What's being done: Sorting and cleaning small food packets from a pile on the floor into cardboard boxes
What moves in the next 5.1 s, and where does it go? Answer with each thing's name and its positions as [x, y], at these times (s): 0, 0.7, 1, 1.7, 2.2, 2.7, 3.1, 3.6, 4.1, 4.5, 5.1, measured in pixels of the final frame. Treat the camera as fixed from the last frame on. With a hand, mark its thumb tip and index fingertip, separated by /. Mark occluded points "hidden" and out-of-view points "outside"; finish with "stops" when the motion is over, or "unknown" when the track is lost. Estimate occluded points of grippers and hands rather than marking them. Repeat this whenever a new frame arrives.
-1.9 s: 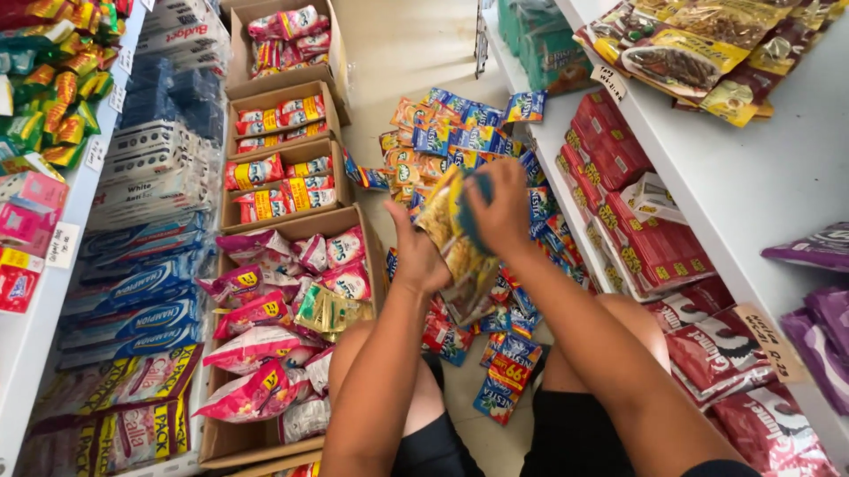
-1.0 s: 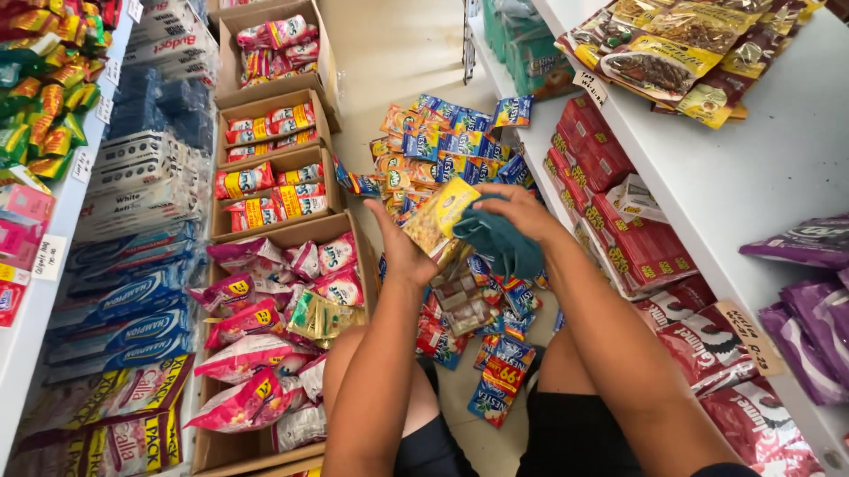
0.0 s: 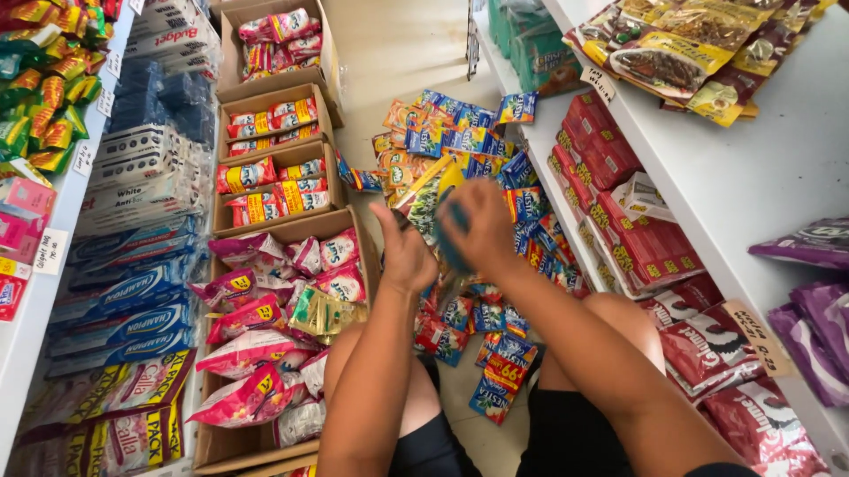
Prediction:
strip of yellow and maroon seasoning packets: [432, 201] [449, 221] [445, 233] [436, 199] [477, 214] [444, 232] [448, 236] [427, 196] [458, 199] [442, 228] [445, 234]
teal cleaning cloth: [452, 236] [517, 230] [505, 245] [431, 261] [441, 269] [515, 249] [519, 253] [454, 240] [444, 252] [514, 237] [526, 242]
left hand: [366, 209]/[434, 189] [370, 209]/[418, 199] [376, 200]/[443, 215] [365, 214]/[428, 191] [396, 209]/[460, 233] [376, 199]/[455, 199] [363, 205]/[425, 197] [397, 203]/[459, 192] [408, 212]/[464, 220] [372, 204]/[448, 191] [341, 211]/[409, 186]
right hand: [438, 208]/[450, 200] [489, 198]/[475, 185] [475, 215]/[468, 199] [412, 255]/[426, 236] [425, 250]/[431, 235] [488, 216]/[477, 199] [488, 225]/[474, 196] [455, 210]/[460, 195] [433, 236]/[436, 224] [478, 202]/[472, 202] [491, 220]/[469, 188]

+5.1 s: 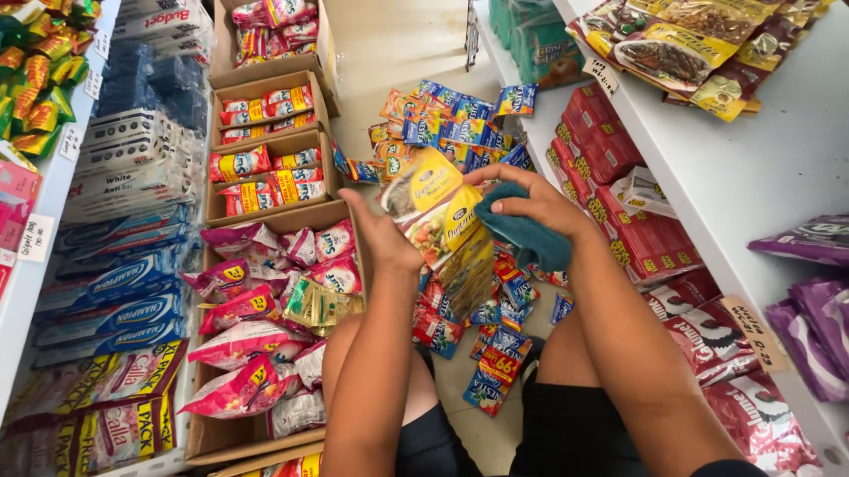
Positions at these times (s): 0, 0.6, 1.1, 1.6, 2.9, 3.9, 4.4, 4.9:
strip of yellow and maroon seasoning packets: [442, 223] [450, 241] [454, 235] [454, 248] [446, 207] [466, 308] [454, 237] [445, 230]
teal cleaning cloth: [524, 232] [467, 210] [494, 211] [511, 237] [484, 210] [464, 236] [488, 236] [497, 238]
left hand: [335, 198]/[405, 174] [398, 197]/[471, 202] [401, 192]/[481, 201] [409, 190]/[433, 206] [396, 200]/[456, 199] [407, 198]/[478, 198] [403, 190]/[463, 178] [398, 182]/[443, 189]
right hand: [489, 209]/[467, 176] [463, 178]/[465, 169] [482, 178]/[487, 172] [483, 198]/[485, 208] [476, 178]/[484, 173] [447, 200]/[455, 191] [475, 179]/[486, 168] [475, 199]/[481, 196]

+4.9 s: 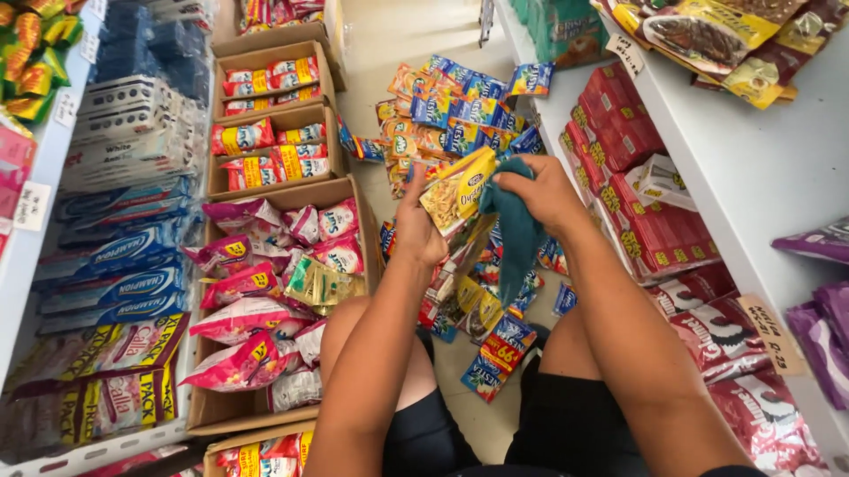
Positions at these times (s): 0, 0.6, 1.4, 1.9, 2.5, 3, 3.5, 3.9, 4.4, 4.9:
strip of yellow and maroon seasoning packets: [460, 212] [457, 209] [477, 211] [470, 271] [475, 257] [475, 245] [461, 193] [451, 194] [458, 210] [466, 198]
teal cleaning cloth: [513, 223] [514, 191] [520, 197] [471, 204] [504, 208] [541, 222] [521, 200] [565, 203] [487, 219] [531, 191]
left hand: [415, 160]/[460, 170] [421, 158]/[461, 157] [466, 172]/[458, 174] [435, 169]/[487, 165] [463, 185]/[468, 189] [484, 210]/[476, 160] [406, 151]/[489, 177] [445, 178]/[457, 149] [387, 177]/[482, 172] [430, 169]/[466, 178]
right hand: [493, 181]/[499, 178] [518, 154]/[519, 139] [520, 146]/[527, 151] [469, 183]/[472, 177] [492, 152]/[501, 140] [515, 169]/[521, 163] [502, 192]/[499, 175] [552, 143]/[552, 128] [479, 161]/[483, 148] [528, 141]/[535, 148]

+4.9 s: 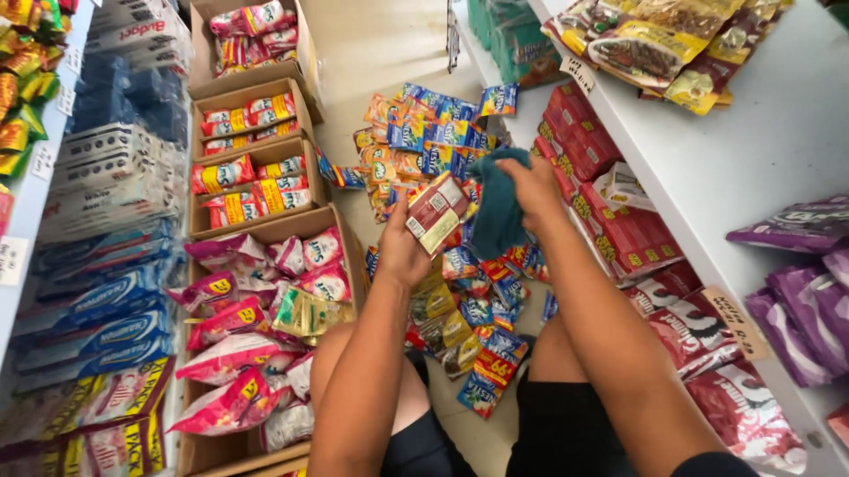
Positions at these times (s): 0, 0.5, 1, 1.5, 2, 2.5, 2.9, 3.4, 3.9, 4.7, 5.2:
strip of yellow and maroon seasoning packets: [435, 219] [442, 218] [387, 205] [420, 224] [441, 231] [428, 236] [404, 221] [434, 246] [447, 247] [437, 227] [424, 200]
teal cleaning cloth: [497, 205] [488, 218] [496, 238] [445, 195] [491, 205] [484, 238] [488, 234] [442, 196] [493, 205] [494, 239] [427, 223]
left hand: [397, 194]/[433, 199] [390, 199]/[466, 208] [294, 195]/[373, 149] [345, 195]/[421, 184] [361, 195]/[449, 179] [356, 196]/[424, 199] [317, 198]/[411, 167] [363, 218]/[423, 206] [366, 198]/[439, 194] [359, 197]/[433, 194] [378, 204]/[446, 196]
right hand: [488, 158]/[496, 164] [482, 167]/[485, 158] [475, 204]/[468, 182] [434, 189]/[437, 182] [476, 159]/[477, 155] [463, 209]/[454, 188] [471, 187]/[472, 166] [428, 190]/[433, 183] [492, 162]/[497, 168] [482, 199]/[466, 181] [407, 233]/[416, 215]

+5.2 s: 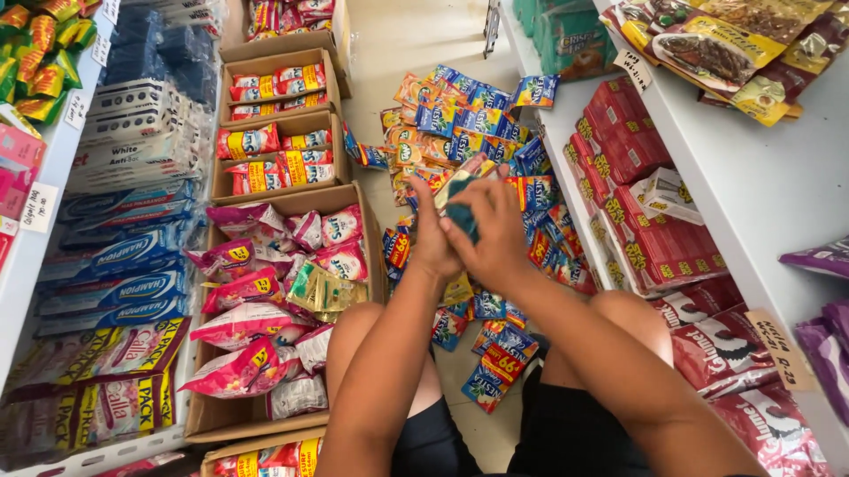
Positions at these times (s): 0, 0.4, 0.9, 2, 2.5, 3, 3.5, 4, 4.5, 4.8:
strip of yellow and maroon seasoning packets: [458, 188] [466, 310] [461, 223] [447, 211] [448, 214] [450, 206] [458, 209] [439, 192] [459, 212] [473, 228]
teal cleaning cloth: [460, 212] [446, 217] [518, 220] [523, 219] [472, 187] [509, 203] [506, 236] [531, 214] [490, 181] [496, 183]
left hand: [410, 187]/[480, 186] [416, 182]/[467, 204] [392, 159]/[482, 167] [358, 164]/[437, 143] [390, 194]/[449, 190] [375, 176]/[459, 160] [385, 170]/[460, 169] [354, 172]/[435, 144] [398, 175]/[479, 169] [417, 174]/[494, 177]
right hand: [440, 220]/[450, 202] [434, 223]/[440, 212] [507, 181]/[494, 170] [509, 176]/[510, 161] [463, 180]/[465, 172] [519, 155]/[520, 156] [503, 196]/[493, 177] [532, 165]/[529, 154] [475, 170]/[482, 164] [481, 171]/[487, 168]

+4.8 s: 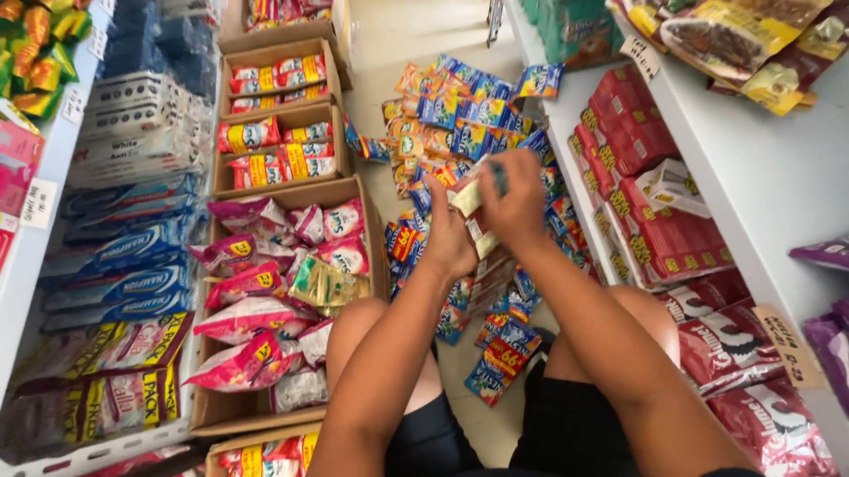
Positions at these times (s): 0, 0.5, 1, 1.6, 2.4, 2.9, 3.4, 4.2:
strip of yellow and maroon seasoning packets: [475, 225] [452, 194] [452, 213] [468, 249] [472, 219] [469, 216] [436, 195] [463, 201]
teal cleaning cloth: [497, 179] [520, 239] [536, 219] [489, 198] [537, 238] [539, 251] [500, 205] [522, 206]
left hand: [417, 173]/[495, 173] [363, 177]/[442, 154] [346, 177]/[443, 147] [414, 191]/[474, 196] [421, 164]/[443, 179] [385, 174]/[459, 176] [355, 173]/[441, 144] [381, 186]/[462, 163]
right hand: [482, 167]/[488, 164] [497, 187]/[490, 178] [518, 168]/[516, 161] [469, 185]/[473, 191] [515, 183]/[509, 177] [521, 207]/[502, 192] [536, 151]/[502, 149] [505, 158]/[509, 147]

